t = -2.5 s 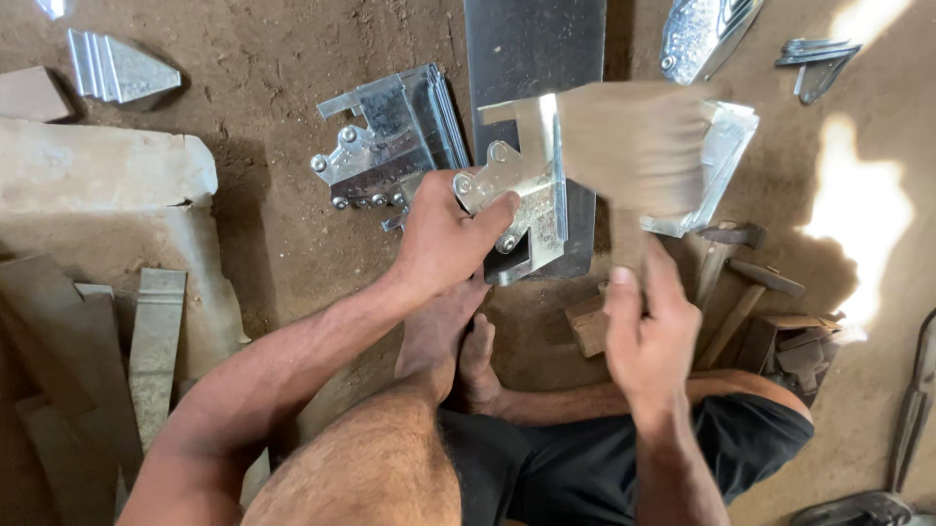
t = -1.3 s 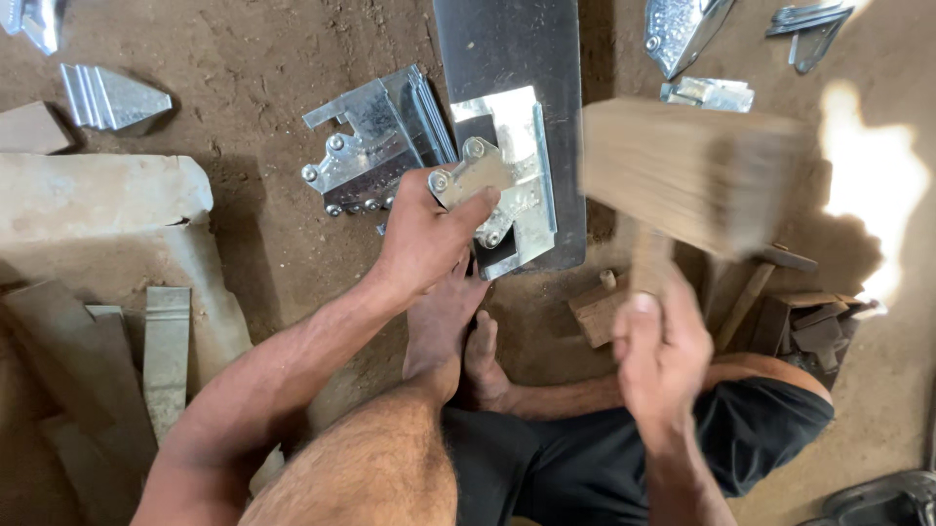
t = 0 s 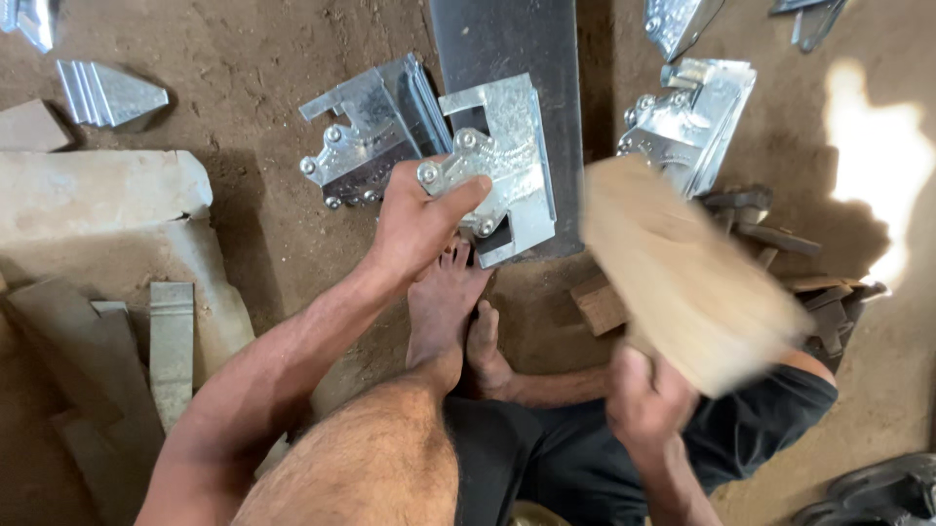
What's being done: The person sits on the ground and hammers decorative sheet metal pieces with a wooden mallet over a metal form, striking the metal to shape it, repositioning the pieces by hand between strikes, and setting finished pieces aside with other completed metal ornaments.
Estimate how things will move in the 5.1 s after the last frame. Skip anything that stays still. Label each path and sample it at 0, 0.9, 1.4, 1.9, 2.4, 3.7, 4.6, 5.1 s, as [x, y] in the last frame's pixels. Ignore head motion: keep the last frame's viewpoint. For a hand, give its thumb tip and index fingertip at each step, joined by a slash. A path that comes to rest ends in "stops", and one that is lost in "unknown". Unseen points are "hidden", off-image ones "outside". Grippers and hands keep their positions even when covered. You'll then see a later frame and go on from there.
wooden mallet: [684, 275] [719, 148] [822, 176] [721, 140] [673, 83] [690, 143] [661, 121] [723, 157]
embossed sheet metal plate: [497, 169] [544, 123] [540, 120] [537, 122] [536, 120] [514, 121] stops
left hand: [482, 182]/[486, 192] [489, 159]/[545, 140] [486, 168]/[540, 139] [490, 166]/[543, 139] [484, 160]/[544, 133] [484, 149]/[467, 164] [491, 120]/[473, 136] [490, 120]/[475, 134]
right hand: [637, 336]/[637, 313] [694, 229]/[668, 219] [728, 245]/[706, 222] [681, 221]/[662, 202] [667, 146]/[670, 115] [656, 253]/[687, 195] [650, 247]/[679, 182] [677, 259]/[730, 201]

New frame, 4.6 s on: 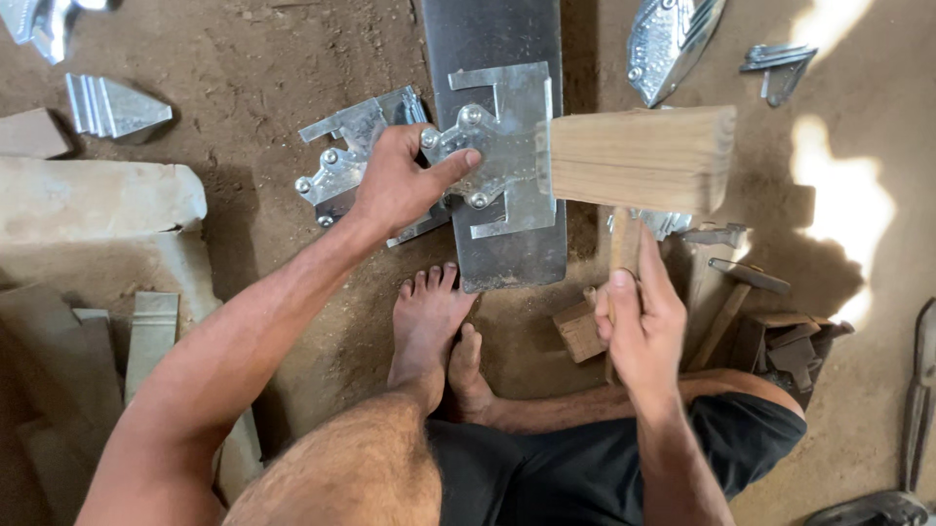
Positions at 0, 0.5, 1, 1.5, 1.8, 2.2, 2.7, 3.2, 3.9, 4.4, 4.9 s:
wooden mallet: [638, 165] [693, 201] [742, 96] [706, 185] [671, 226] [606, 355] [564, 327] [625, 346] [672, 232] [621, 174] [573, 160]
embossed sheet metal plate: [500, 150] [498, 152] [499, 151] [497, 151] [497, 152] [481, 159] [656, 160] stops
embossed sheet metal plate: [351, 155] [351, 155] [351, 155] [351, 155] [351, 155] [351, 155] [351, 155] [354, 165] [479, 150] [482, 184] [486, 194]
left hand: [481, 154]/[463, 168] [480, 154]/[465, 166] [481, 151]/[464, 161] [479, 153]/[465, 165] [478, 156]/[459, 167] [469, 171]/[466, 172] [357, 203]/[288, 140] [312, 204]/[288, 182] [467, 153]/[468, 153] [470, 194]/[474, 182] [470, 205]/[473, 194]
right hand: [626, 281]/[653, 222] [651, 294]/[700, 242] [628, 229]/[664, 175] [636, 293]/[676, 238] [623, 322]/[655, 277] [585, 416]/[608, 385] [567, 409]/[580, 377] [601, 424]/[619, 391] [602, 318]/[629, 266] [588, 295]/[614, 246] [591, 280]/[611, 237]

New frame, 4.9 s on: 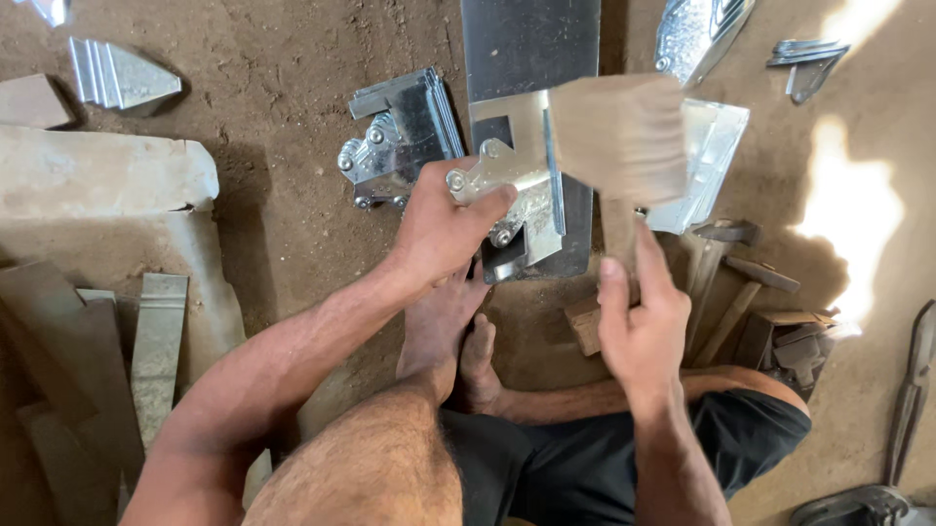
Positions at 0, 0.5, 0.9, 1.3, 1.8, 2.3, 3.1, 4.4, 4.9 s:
wooden mallet: [620, 149] [723, 279] [670, 247] [762, 230] [688, 161] [625, 247] [823, 212] [681, 115] [745, 168]
embossed sheet metal plate: [516, 183] [511, 187] [509, 187] [509, 187] [509, 189] [501, 188] [543, 156] [544, 154] [515, 164]
left hand: [504, 193]/[504, 182] [505, 200]/[506, 199] [503, 201]/[505, 203] [500, 204]/[506, 205] [501, 199]/[509, 191] [495, 203]/[500, 203] [505, 188]/[562, 166] [503, 177]/[552, 163] [497, 170]/[475, 179]
right hand: [632, 275]/[655, 231] [648, 337]/[669, 297] [631, 350]/[643, 310] [655, 318]/[679, 269] [646, 293]/[659, 243] [634, 345]/[644, 331] [729, 279]/[712, 251] [673, 203]/[693, 162] [676, 269]/[704, 215]

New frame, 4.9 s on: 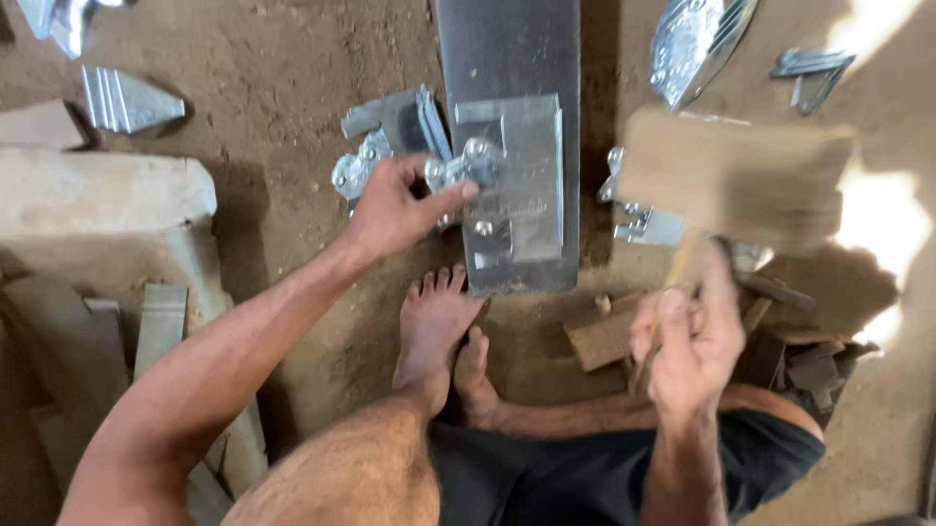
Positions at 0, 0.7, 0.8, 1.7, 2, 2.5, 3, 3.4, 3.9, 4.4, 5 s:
wooden mallet: [728, 183] [749, 216] [664, 215] [695, 141] [711, 195] [633, 257] [549, 336] [561, 335] [586, 328] [578, 324] [614, 340]
embossed sheet metal plate: [506, 178] [516, 176] [513, 177] [512, 180] [512, 180] [509, 180] [673, 187] stops
embossed sheet metal plate: [380, 143] [380, 143] [380, 143] [380, 143] [380, 143] [380, 143] [380, 143] [398, 170] [362, 179] [340, 184] [395, 171]
left hand: [476, 186]/[456, 195] [487, 179]/[469, 191] [487, 181]/[459, 197] [490, 177]/[464, 192] [489, 179]/[462, 195] [488, 179]/[473, 191] [577, 206]/[559, 128] [389, 204]/[345, 152] [311, 194]/[284, 182] [282, 189]/[257, 171] [318, 194]/[293, 182]
right hand: [659, 287]/[689, 231] [671, 309]/[719, 252] [635, 323]/[658, 265] [638, 278]/[681, 219] [640, 308]/[678, 253] [612, 360]/[642, 326] [566, 419]/[588, 381] [573, 415]/[596, 384] [580, 408]/[594, 381] [574, 403]/[592, 379] [597, 420]/[602, 395]

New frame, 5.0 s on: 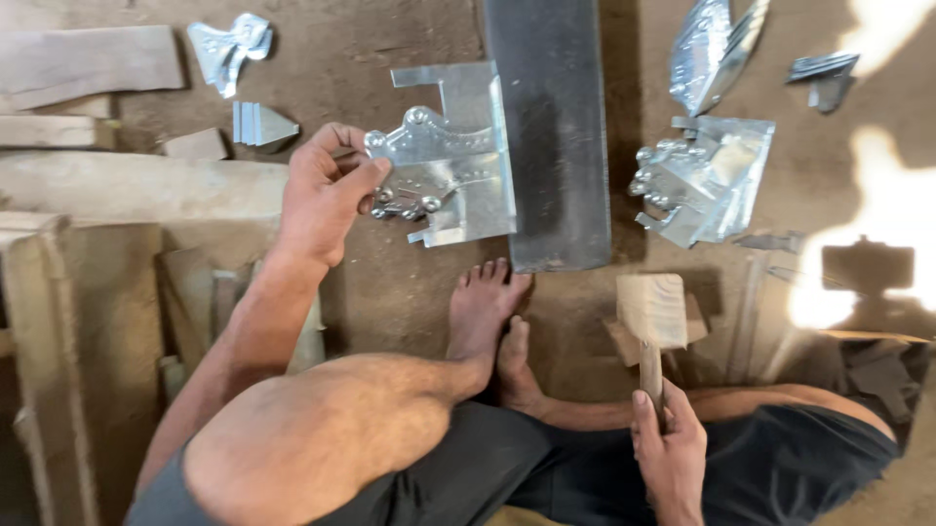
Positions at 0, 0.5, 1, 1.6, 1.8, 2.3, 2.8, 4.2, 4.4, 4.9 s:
wooden mallet: [651, 317] [680, 233] [651, 175] [677, 127] [622, 133] [639, 230] [709, 231] [707, 265] [701, 197] [689, 169]
embossed sheet metal plate: [450, 152] [525, 161] [528, 165] [534, 189] [534, 191] [531, 192] stops
left hand: [393, 166]/[376, 156] [510, 156]/[509, 162] [510, 155]/[511, 164] [512, 182]/[516, 190] [514, 180]/[518, 186] [512, 187]/[516, 194] [512, 186]/[514, 198] [512, 187]/[514, 196] [513, 189]/[517, 193] [514, 183]/[519, 176]
right hand: [637, 392]/[643, 374] [640, 320]/[648, 299] [622, 284]/[634, 253] [629, 244]/[632, 212] [618, 246]/[636, 213] [635, 312]/[641, 304] [652, 296]/[658, 261] [643, 317]/[647, 290] [644, 285]/[644, 257] [662, 282]/[647, 271]

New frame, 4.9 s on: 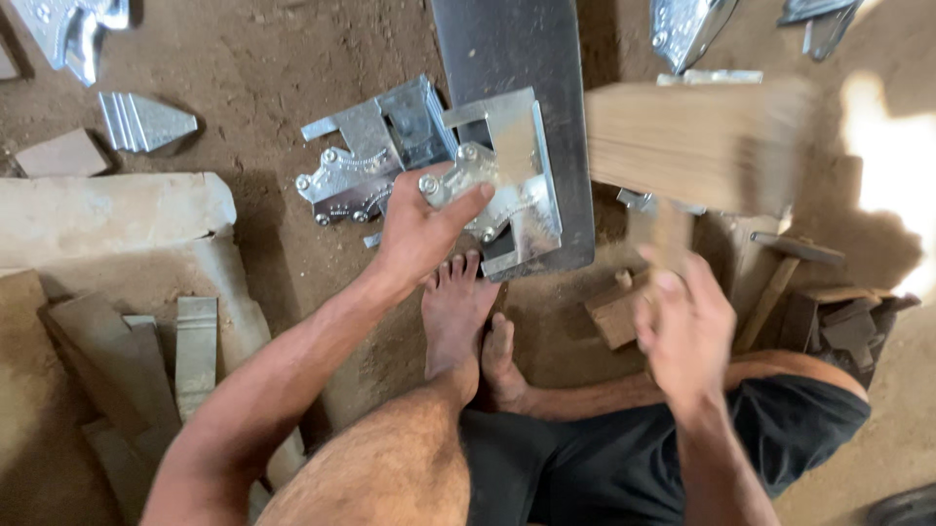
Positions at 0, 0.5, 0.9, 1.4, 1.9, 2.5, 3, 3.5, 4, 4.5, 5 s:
wooden mallet: [690, 152] [708, 169] [704, 176] [675, 128] [673, 93] [800, 106] [797, 140] [713, 207] [680, 83] [633, 161] [743, 254]
embossed sheet metal plate: [500, 183] [547, 149] [543, 148] [543, 149] [541, 147] [525, 158] stops
left hand: [489, 187]/[493, 173] [487, 191]/[537, 175] [486, 192]/[531, 172] [485, 190]/[526, 169] [484, 185]/[524, 165] [488, 152]/[453, 185] [496, 149]/[458, 188] [495, 150]/[455, 188] [500, 142]/[452, 184] [497, 146]/[454, 186] [491, 150]/[454, 189]
right hand: [662, 285]/[643, 268] [704, 252]/[668, 244] [682, 262]/[653, 250] [671, 209]/[649, 199] [681, 181]/[662, 168] [683, 233]/[717, 160] [693, 260]/[722, 195] [671, 307]/[689, 254] [665, 224]/[688, 162] [663, 275]/[705, 217] [673, 325]/[691, 297]

